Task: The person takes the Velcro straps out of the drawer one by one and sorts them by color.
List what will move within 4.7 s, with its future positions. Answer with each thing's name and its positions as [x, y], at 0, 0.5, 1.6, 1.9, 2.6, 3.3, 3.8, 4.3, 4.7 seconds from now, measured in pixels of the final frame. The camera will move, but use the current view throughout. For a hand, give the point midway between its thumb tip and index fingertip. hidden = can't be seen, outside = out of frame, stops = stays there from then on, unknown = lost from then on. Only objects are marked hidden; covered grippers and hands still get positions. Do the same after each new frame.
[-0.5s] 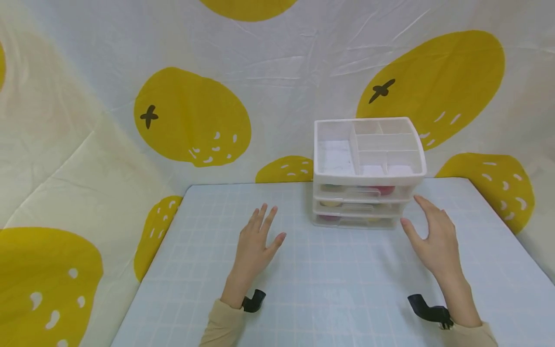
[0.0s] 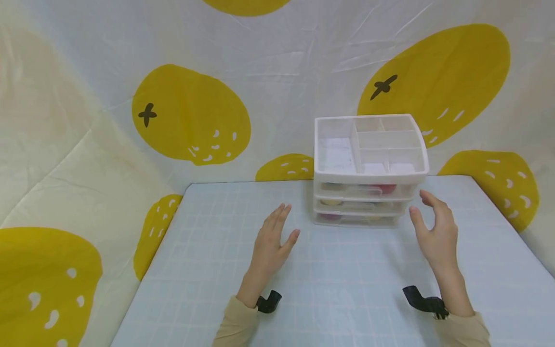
left hand: [294, 220] [312, 222] [355, 227] [363, 220] [361, 202] [358, 195] stops
right hand: [420, 200] [430, 189] [425, 183] stops

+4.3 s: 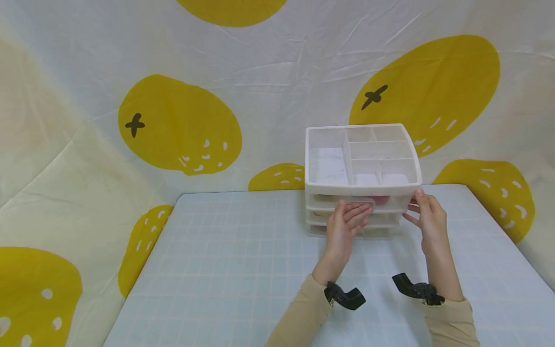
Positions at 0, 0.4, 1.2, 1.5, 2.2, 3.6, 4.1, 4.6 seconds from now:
clear plastic drawer: [359, 202] [360, 203] [362, 208] [364, 210] [366, 216] [370, 230] stops
left hand: [354, 202] [353, 203] [355, 211] [356, 216] [359, 231] [365, 251] [366, 254] [363, 263]

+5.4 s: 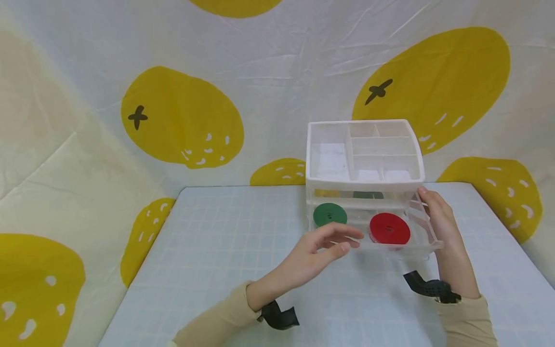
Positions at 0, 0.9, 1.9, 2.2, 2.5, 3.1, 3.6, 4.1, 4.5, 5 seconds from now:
green Velcro strap roll: [330, 216] [330, 216] [332, 219] [332, 218] [332, 218] [333, 219] [337, 217] [338, 212] [332, 203] [315, 196]
left hand: [357, 242] [350, 211] [344, 223] [344, 224] [342, 225] [342, 226] [347, 221] [349, 218] [343, 209] [323, 200]

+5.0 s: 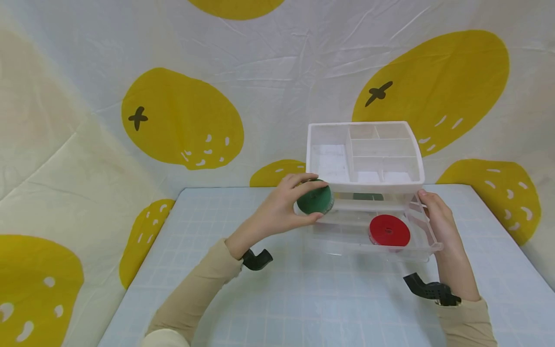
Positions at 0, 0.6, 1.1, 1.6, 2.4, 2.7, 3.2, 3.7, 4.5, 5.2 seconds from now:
green Velcro strap roll: [315, 198] [297, 200] [287, 202] [283, 206] [287, 211] stops
left hand: [324, 201] [305, 201] [295, 202] [292, 205] [293, 210] [293, 213] [293, 215] [293, 215] [288, 213] [292, 216]

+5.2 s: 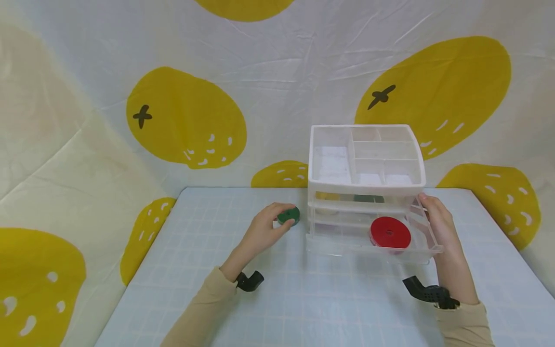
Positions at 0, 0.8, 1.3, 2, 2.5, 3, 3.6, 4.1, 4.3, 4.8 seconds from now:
left hand: [294, 216] [315, 212] [339, 215] [373, 226] [389, 230] [400, 238] [396, 242] [402, 247] [401, 247] [390, 245]

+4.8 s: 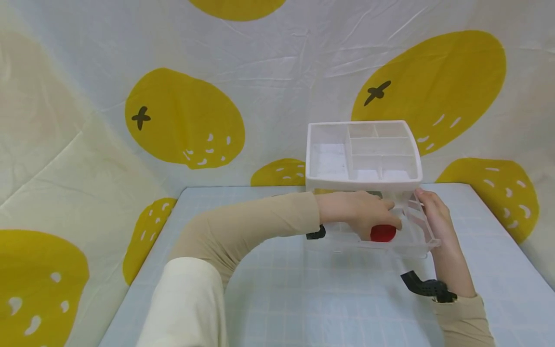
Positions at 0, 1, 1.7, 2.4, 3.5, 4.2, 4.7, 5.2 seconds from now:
red Velcro strap roll: [382, 230] [357, 215] [333, 197] [299, 197] [287, 229] [285, 235] stops
left hand: [387, 240] [364, 224] [343, 205] [307, 201] [292, 230] [290, 235] stops

